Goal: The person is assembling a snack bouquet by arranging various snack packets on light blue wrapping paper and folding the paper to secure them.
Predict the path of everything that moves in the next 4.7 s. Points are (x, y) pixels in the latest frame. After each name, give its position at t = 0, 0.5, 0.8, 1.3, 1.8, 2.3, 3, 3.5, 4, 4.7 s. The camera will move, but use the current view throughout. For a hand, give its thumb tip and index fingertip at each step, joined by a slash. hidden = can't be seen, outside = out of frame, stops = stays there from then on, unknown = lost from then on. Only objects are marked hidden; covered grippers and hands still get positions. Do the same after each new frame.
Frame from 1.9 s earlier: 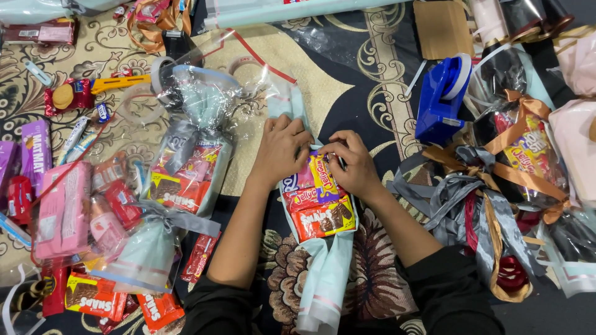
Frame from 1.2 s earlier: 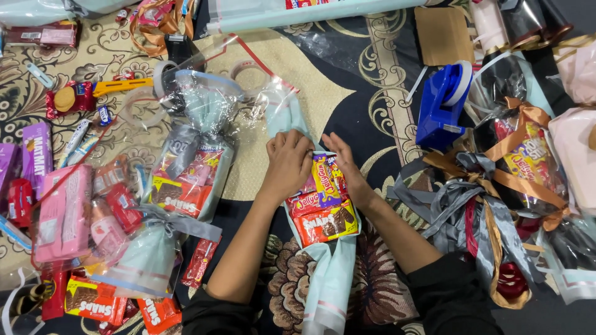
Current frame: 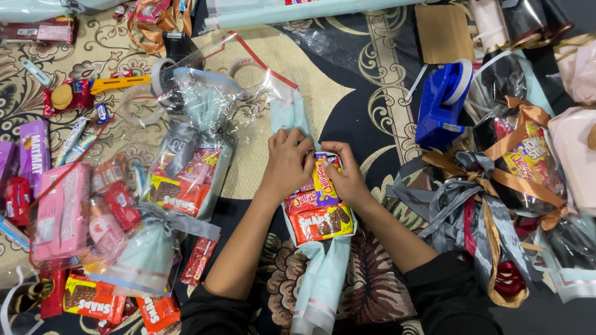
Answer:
piece of clear tape: hidden hidden hidden hidden hidden hidden hidden hidden (452, 128) (442, 143)
right hand: (322, 165)/(324, 151) (326, 164)/(328, 154) (324, 165)/(320, 152) (327, 164)/(321, 159) (326, 163)/(324, 147) (326, 165)/(332, 159) (411, 116)/(410, 115) (471, 103)/(460, 116) (458, 118)/(453, 142) (454, 141)/(450, 160)

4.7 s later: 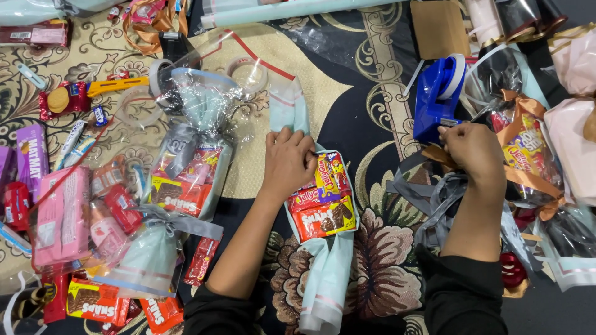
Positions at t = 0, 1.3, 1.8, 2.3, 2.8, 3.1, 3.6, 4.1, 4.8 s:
piece of clear tape: (441, 136) (317, 154) (318, 153) (321, 153) hidden hidden hidden hidden hidden
left hand: (312, 155)/(309, 153) (310, 158)/(311, 148) (310, 157)/(311, 146) (311, 156)/(310, 152) (312, 156)/(310, 154) (313, 157)/(310, 155) (296, 144)/(306, 140) (310, 140)/(299, 148) (279, 128)/(287, 123)
right hand: (452, 134)/(449, 153) (327, 154)/(321, 156) (327, 157)/(320, 152) (329, 158)/(322, 149) (330, 156)/(330, 138) (328, 159)/(324, 154) (326, 156)/(324, 153) (340, 138)/(329, 149) (337, 144)/(327, 130)

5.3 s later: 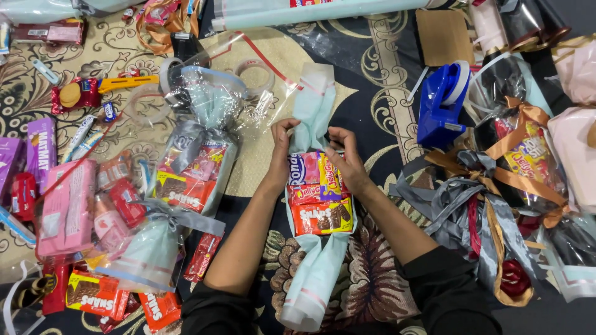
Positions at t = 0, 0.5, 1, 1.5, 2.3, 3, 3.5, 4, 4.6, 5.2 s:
snack bundle in light blue wrapping paper: (319, 194) (320, 194) (320, 193) (320, 184) (323, 197) (323, 200) (321, 205) (321, 205) (323, 206) (343, 155)
left hand: (283, 131)/(299, 123) (304, 136)/(288, 122) (310, 139)/(296, 114) (312, 137)/(298, 116) (322, 149)/(313, 120) (325, 155)/(322, 147) (325, 152)/(326, 140) (317, 146)/(318, 131) (314, 138)/(316, 122) (324, 209)/(313, 137)
right hand: (328, 152)/(332, 131) (326, 150)/(329, 143) (330, 147)/(317, 139) (347, 135)/(328, 127) (326, 151)/(349, 121) (336, 149)/(347, 152) (322, 158)/(325, 137) (329, 142)/(323, 142) (307, 169)/(316, 146) (381, 119)/(397, 114)

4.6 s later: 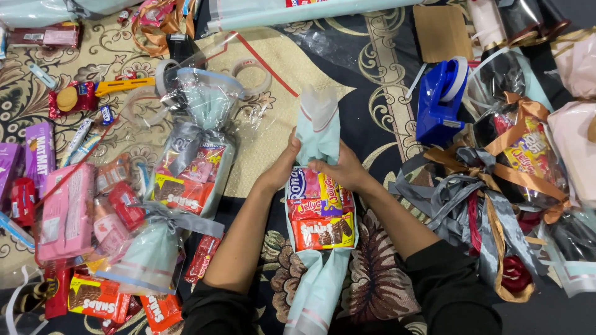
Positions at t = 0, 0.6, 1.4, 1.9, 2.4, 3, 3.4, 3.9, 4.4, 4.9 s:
snack bundle in light blue wrapping paper: (320, 205) (339, 153) (345, 140) (343, 141) (339, 144) (319, 153) (311, 185) (310, 187) (314, 178) (312, 179)
left hand: (309, 136)/(312, 120) (321, 207)/(310, 135) (296, 179)/(299, 140) (299, 168)/(295, 165) (297, 174)/(295, 159) (267, 139)/(276, 143) (276, 132)/(288, 118) (266, 161)/(260, 141) (272, 150)/(275, 127) (220, 152)/(232, 122)
right hand: (304, 167)/(313, 144) (377, 116)/(394, 110) (420, 113)/(432, 118) (420, 114)/(426, 114) (432, 111)/(425, 102) (400, 136)/(392, 136) (348, 193)/(353, 193) (344, 139)/(323, 127) (345, 145)/(335, 122) (315, 157)/(322, 135)

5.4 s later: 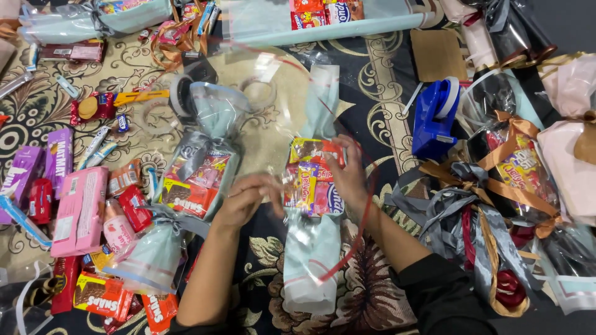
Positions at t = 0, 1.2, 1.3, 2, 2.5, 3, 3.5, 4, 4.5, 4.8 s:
clear cellophane sheet with red border: (293, 158) (323, 187) (320, 187) (325, 190) (325, 186) (320, 186) (315, 189) stops
left hand: (265, 194)/(280, 187) (272, 233)/(269, 232) (263, 221)/(250, 222) (324, 256)/(338, 218) (319, 273)/(341, 243) (317, 267)/(343, 243) (304, 260)/(334, 230) (323, 269)/(288, 242) (273, 261)/(258, 222) (286, 249)/(252, 221)
right hand: (325, 155)/(332, 142) (322, 182)/(324, 144) (323, 193)/(320, 149) (318, 198)/(310, 156) (318, 187)/(312, 156) (319, 168)/(313, 144) (302, 151)/(294, 132) (318, 133)/(301, 127) (381, 146)/(344, 131) (381, 133)/(351, 120)

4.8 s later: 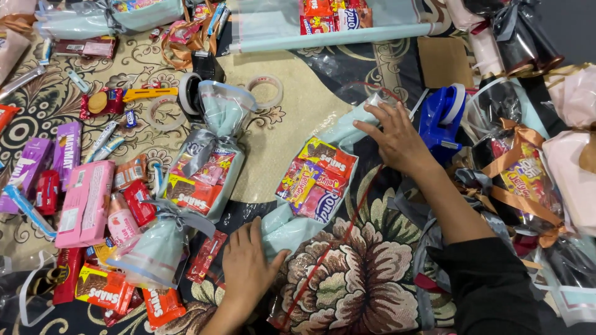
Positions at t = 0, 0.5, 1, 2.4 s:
snack bundle in light blue wrapping paper: (318, 181) (318, 180) (317, 180) (314, 192)
clear cellophane sheet with red border: (322, 194) (320, 193) (319, 190) (321, 211)
left hand: (288, 249)/(255, 220) (286, 254)/(257, 223) (283, 248)/(274, 229) outside
right hand: (386, 137)/(357, 123) (374, 138)/(346, 119) (355, 136)/(345, 126) (366, 135)/(372, 126)

